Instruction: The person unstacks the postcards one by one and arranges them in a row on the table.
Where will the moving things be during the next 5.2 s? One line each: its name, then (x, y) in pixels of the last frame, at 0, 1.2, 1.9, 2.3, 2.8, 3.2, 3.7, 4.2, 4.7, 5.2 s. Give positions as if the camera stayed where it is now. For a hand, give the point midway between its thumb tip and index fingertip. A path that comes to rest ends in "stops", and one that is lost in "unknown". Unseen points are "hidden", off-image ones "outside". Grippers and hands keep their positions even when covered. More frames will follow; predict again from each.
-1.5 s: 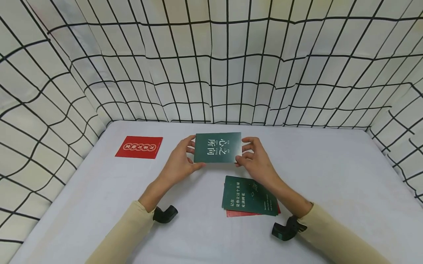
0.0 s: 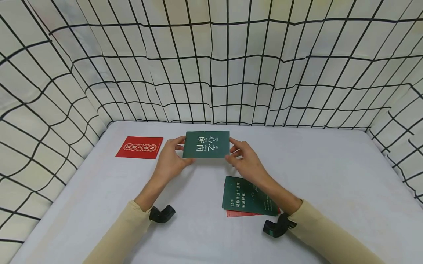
green postcard with four large characters (心之所向): (206, 144) (197, 145) (191, 145) (186, 147) (182, 148) stops
left hand: (182, 148) (174, 148) (167, 147) (162, 148) (160, 149) (159, 148) (159, 148) (158, 149) (160, 148) (168, 146)
right hand: (219, 147) (211, 150) (203, 151) (197, 152) (193, 152) (191, 153) (191, 152) (191, 153) (191, 153) (197, 150)

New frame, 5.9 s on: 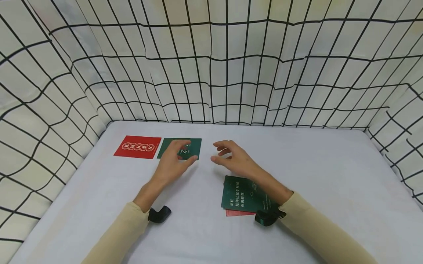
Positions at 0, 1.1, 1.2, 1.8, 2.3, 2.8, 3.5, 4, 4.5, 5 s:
left hand: (185, 150) (204, 158) (205, 159) (213, 165) (218, 170) (222, 176) (226, 184) (228, 187) (227, 189) (227, 191)
right hand: (205, 151) (224, 158) (226, 159) (233, 163) (238, 167) (241, 174) (243, 184) (242, 192) (240, 196) (240, 197)

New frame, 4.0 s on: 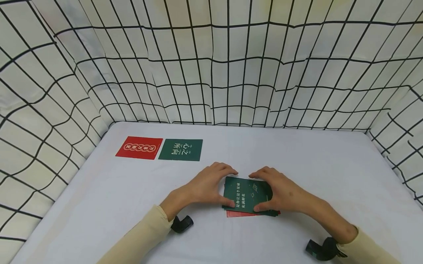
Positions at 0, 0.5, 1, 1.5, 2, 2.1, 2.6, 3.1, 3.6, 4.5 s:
green postcard with small text and a drawing: (250, 195) (250, 196) (250, 196) (249, 195) (249, 188) (249, 186) (247, 176) (244, 170) (240, 165) (234, 158)
left hand: (228, 188) (228, 190) (228, 192) (229, 191) (231, 186) (231, 185) (226, 175) (223, 169) (217, 163) (210, 157)
right hand: (242, 192) (241, 197) (240, 197) (240, 193) (242, 188) (241, 186) (244, 178) (245, 174) (242, 166) (236, 160)

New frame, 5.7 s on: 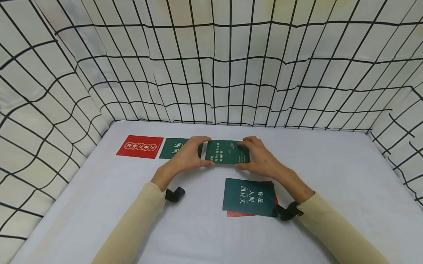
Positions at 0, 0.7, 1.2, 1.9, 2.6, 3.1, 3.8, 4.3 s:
right hand: (229, 155) (226, 154) (225, 153) (226, 153) (229, 154) (232, 154) (238, 161) (242, 164)

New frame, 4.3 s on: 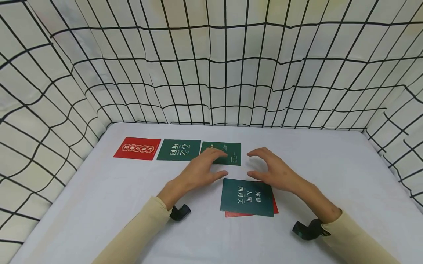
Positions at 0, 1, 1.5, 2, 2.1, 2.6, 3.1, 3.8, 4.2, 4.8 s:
dark teal postcard with white text (你是人间四月天): (247, 197) (247, 197) (247, 197) (247, 197) (248, 197) (248, 198) (248, 197) (250, 187) (252, 179) (257, 170)
left hand: (219, 165) (226, 178) (229, 185) (229, 191) (229, 191) (230, 194) (231, 195) (234, 185) (234, 178) (233, 169)
right hand: (239, 164) (242, 178) (242, 191) (244, 202) (244, 204) (246, 202) (247, 200) (251, 191) (252, 185) (257, 177)

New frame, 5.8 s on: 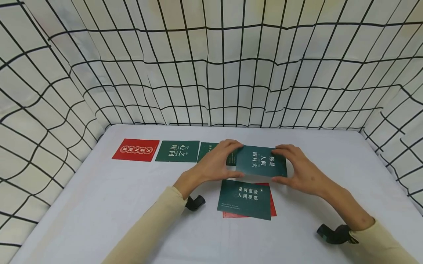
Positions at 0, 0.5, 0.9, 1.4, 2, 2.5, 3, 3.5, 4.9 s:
dark teal postcard with white text (你是人间四月天): (262, 161) (263, 158) (267, 158) (268, 155) (265, 154) (264, 155) stops
right hand: (264, 166) (268, 162) (271, 160) (273, 157) (268, 156) (267, 157) (266, 157) (266, 157) (252, 168)

